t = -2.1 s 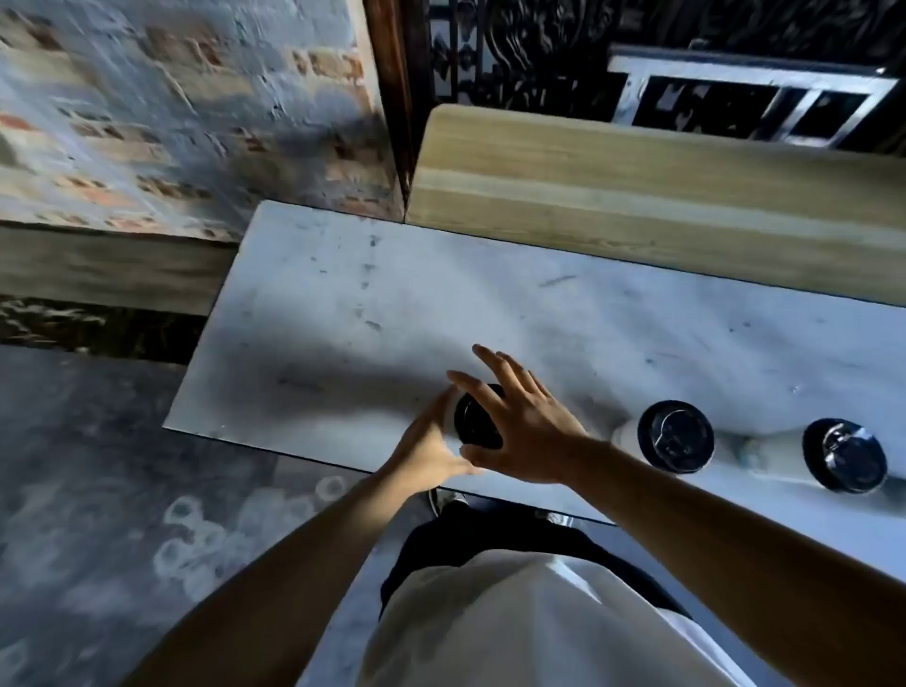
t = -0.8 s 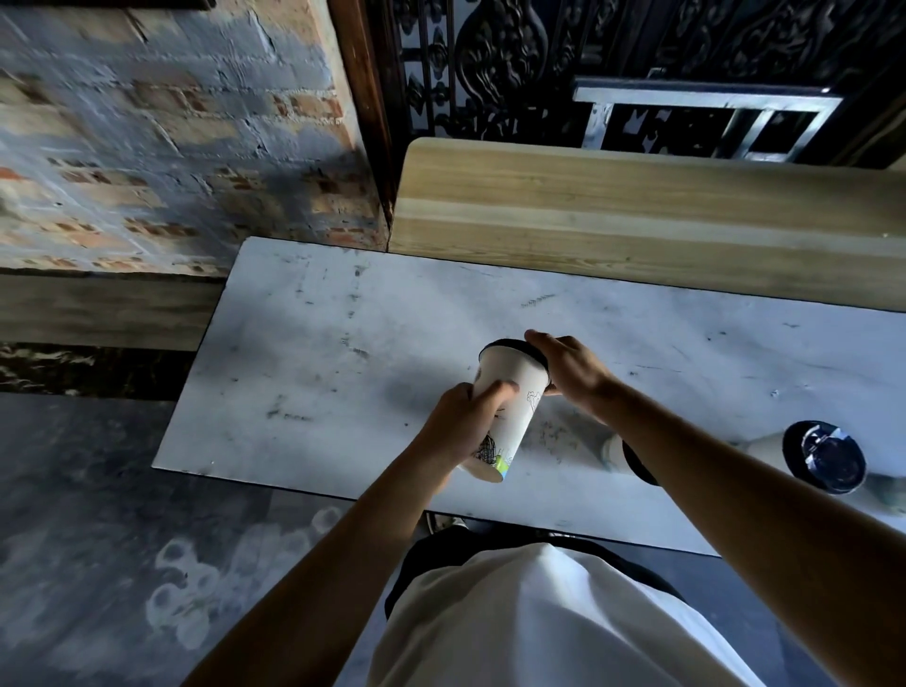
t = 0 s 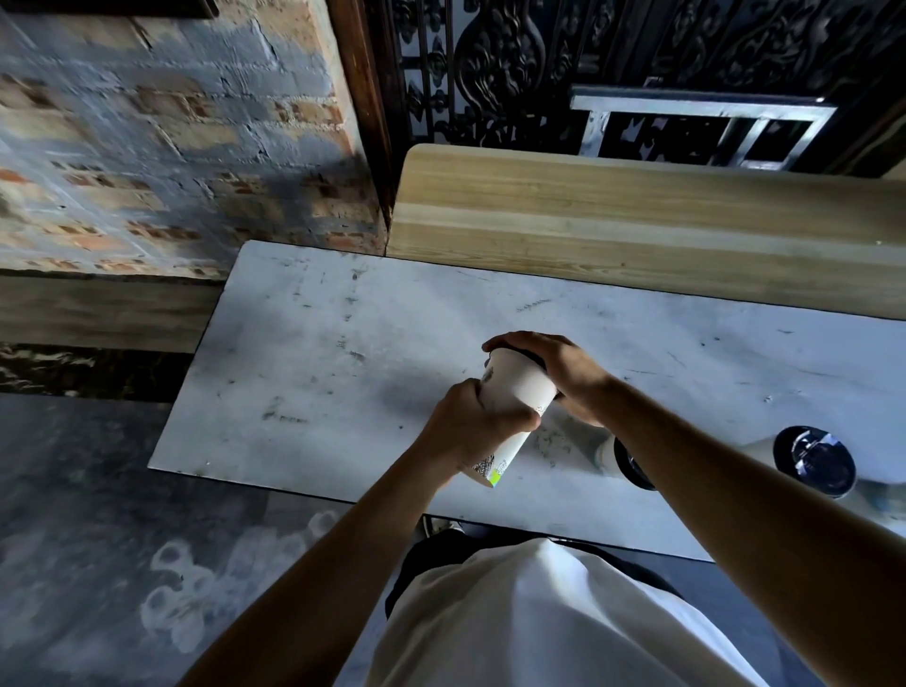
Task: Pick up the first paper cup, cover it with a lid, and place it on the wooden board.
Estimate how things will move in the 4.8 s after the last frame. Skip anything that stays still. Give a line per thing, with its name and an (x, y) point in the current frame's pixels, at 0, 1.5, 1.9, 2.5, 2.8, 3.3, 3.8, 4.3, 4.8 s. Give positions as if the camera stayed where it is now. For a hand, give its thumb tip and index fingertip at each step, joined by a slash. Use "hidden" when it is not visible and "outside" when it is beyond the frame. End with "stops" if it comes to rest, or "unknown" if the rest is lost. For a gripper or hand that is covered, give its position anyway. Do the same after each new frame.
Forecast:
white paper cup with black lid: (507, 411) (504, 387) (506, 379) (508, 379) (509, 376) (515, 370) (509, 372) stops
left hand: (536, 419)/(511, 407) (482, 360)/(503, 377) (476, 357)/(467, 336) (460, 362)/(492, 341) (485, 356)/(482, 344) (463, 370)/(501, 346) (480, 363)/(476, 360) (472, 368)/(473, 337) (458, 375)/(476, 334)
right hand: (509, 339)/(486, 351) (538, 364)/(509, 361) (535, 369)/(525, 336) (550, 354)/(525, 325) (544, 367)/(532, 320) (541, 355)/(521, 327) (537, 370)/(531, 319) (545, 355)/(525, 328) (539, 354)/(520, 328)

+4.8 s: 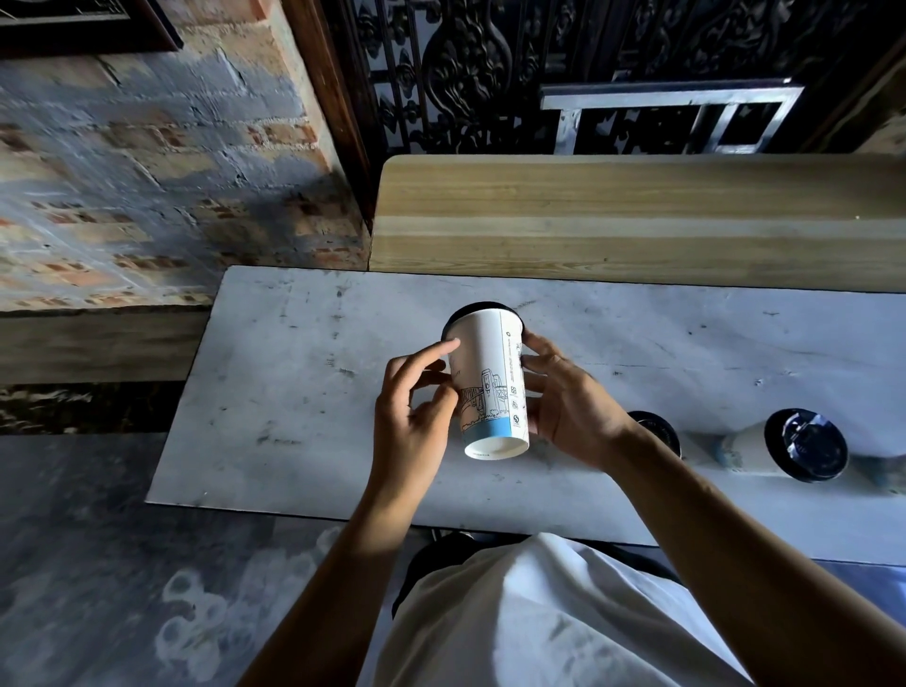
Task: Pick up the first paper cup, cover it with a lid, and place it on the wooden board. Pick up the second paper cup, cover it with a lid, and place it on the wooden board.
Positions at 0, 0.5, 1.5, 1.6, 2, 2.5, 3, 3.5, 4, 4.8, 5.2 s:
white paper cup with black lid: (488, 380) (491, 377) (486, 379) (487, 379) (480, 375) (439, 260) (404, 205) (396, 194) stops
left hand: (441, 388)/(454, 346) (444, 386)/(465, 367) (444, 394)/(453, 359) (446, 393)/(454, 360) (459, 396)/(446, 357) (427, 302)/(416, 274) (398, 245)/(389, 217) (392, 227)/(378, 205) (386, 230)/(367, 212) (519, 307)/(524, 272) (549, 472)/(555, 424)
right hand: (519, 360)/(501, 335) (528, 364)/(506, 335) (516, 373)/(509, 338) (516, 374)/(510, 337) (498, 386)/(486, 368) (436, 296)/(450, 258) (412, 235)/(414, 206) (408, 225)/(407, 206) (412, 236)/(427, 200) (569, 295)/(578, 250) (626, 439)/(621, 379)

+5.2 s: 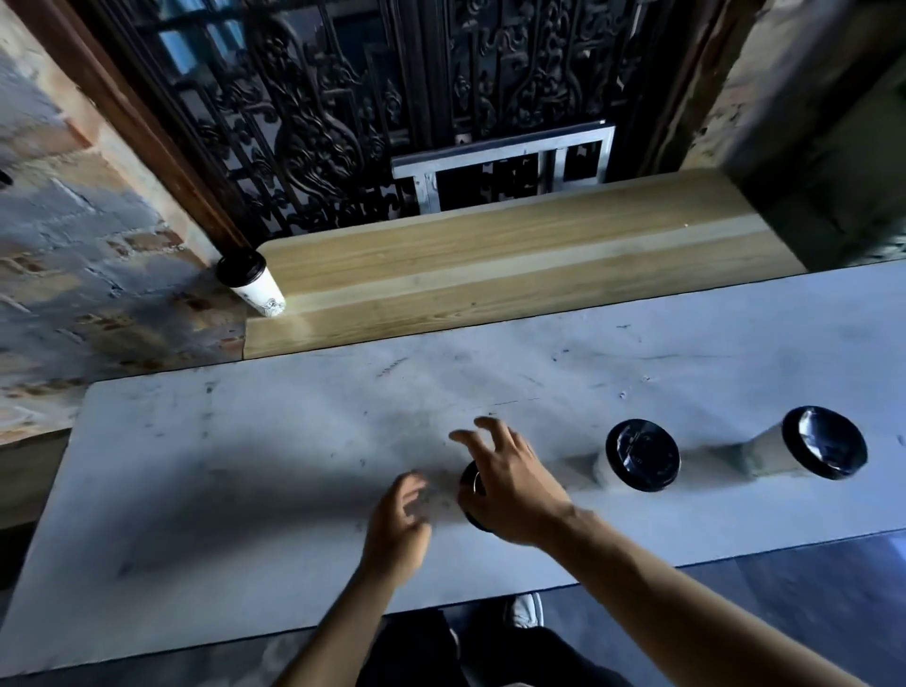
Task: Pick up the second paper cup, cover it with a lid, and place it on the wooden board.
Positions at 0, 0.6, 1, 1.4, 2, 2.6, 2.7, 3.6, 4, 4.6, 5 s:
white paper cup with black lid: (480, 496) (464, 486) (455, 448) (517, 410) (518, 388) (505, 379) (498, 370) (502, 382) (498, 382) (500, 380) (490, 372)
left hand: (423, 536)/(427, 483) (483, 530)/(481, 480) (470, 460)/(457, 433) (505, 396)/(495, 406) (545, 408)/(495, 373) (528, 383)/(489, 369) (511, 352)/(487, 368) (458, 353)/(501, 369) (456, 346)/(482, 364) (451, 357)/(455, 332) (446, 353)/(447, 330)
right hand: (462, 491)/(455, 430) (456, 502)/(467, 434) (447, 387)/(450, 377) (495, 295)/(473, 338) (476, 297)/(456, 322) (471, 278)/(449, 300) (484, 263)/(457, 284) (510, 343)/(472, 361) (512, 343)/(479, 331) (502, 347)/(481, 325) (514, 326)/(489, 311)

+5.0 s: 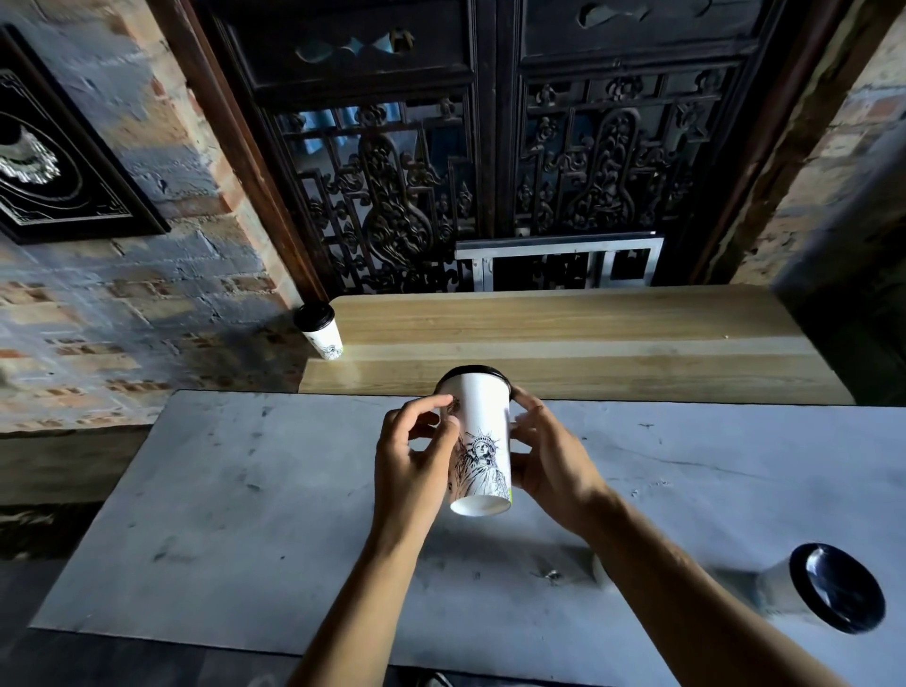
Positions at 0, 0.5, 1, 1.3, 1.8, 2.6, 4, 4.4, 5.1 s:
left hand: (450, 419)/(454, 400) (440, 424)/(450, 401) (428, 444)/(449, 411) (428, 440)/(443, 416) (433, 443)/(438, 429) (426, 460)/(442, 428) (442, 440)/(441, 428) (442, 436)/(440, 433) (425, 448)/(442, 428)
right hand: (516, 406)/(497, 389) (512, 425)/(499, 393) (505, 423)/(491, 400) (515, 424)/(493, 399) (506, 434)/(489, 409) (499, 434)/(488, 405) (504, 426)/(491, 400) (500, 417)/(488, 399) (500, 429)/(478, 415)

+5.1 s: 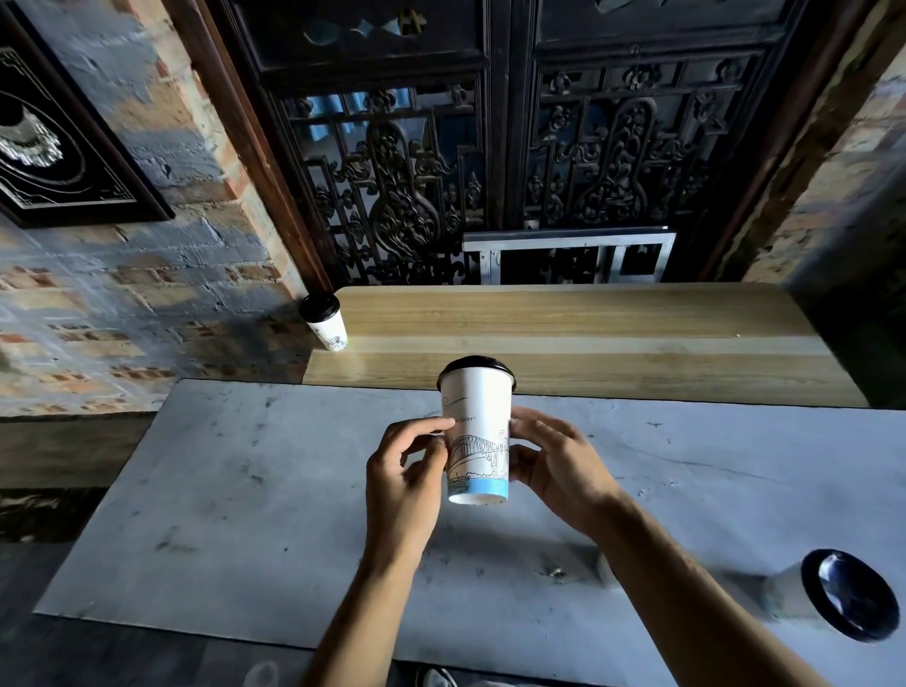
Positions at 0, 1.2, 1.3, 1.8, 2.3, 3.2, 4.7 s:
white paper cup with black lid: (477, 431) (473, 423) (473, 423) (480, 424) (499, 422) (461, 361) (427, 321)
left hand: (433, 445)/(451, 425) (448, 437)/(444, 422) (450, 436)/(445, 421) (463, 438)/(458, 419) (482, 439)/(474, 423) (466, 394)/(445, 368) (433, 347)/(417, 333)
right hand: (509, 427)/(487, 412) (493, 440)/(487, 403) (494, 441)/(486, 407) (502, 435)/(497, 403) (524, 434)/(508, 409) (478, 399)/(473, 366) (431, 351)/(446, 324)

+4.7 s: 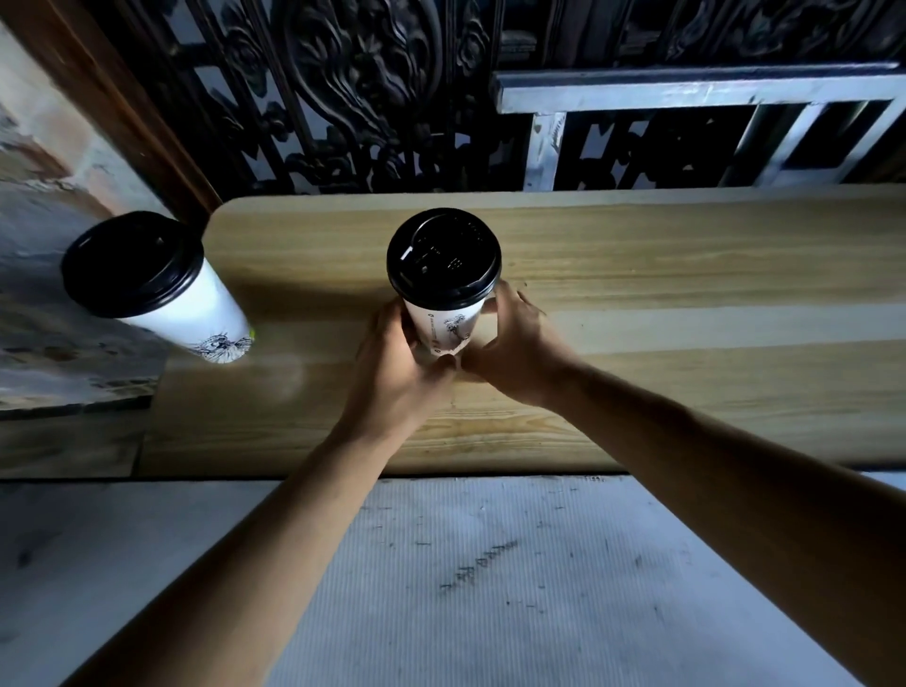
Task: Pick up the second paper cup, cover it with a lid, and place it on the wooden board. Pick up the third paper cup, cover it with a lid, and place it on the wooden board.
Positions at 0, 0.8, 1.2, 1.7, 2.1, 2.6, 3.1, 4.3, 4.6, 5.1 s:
white paper cup with black lid: (444, 283) (487, 310) stops
left hand: (470, 353)/(419, 308) (871, 623)/(734, 478) unknown
right hand: (462, 356)/(484, 284) outside unknown

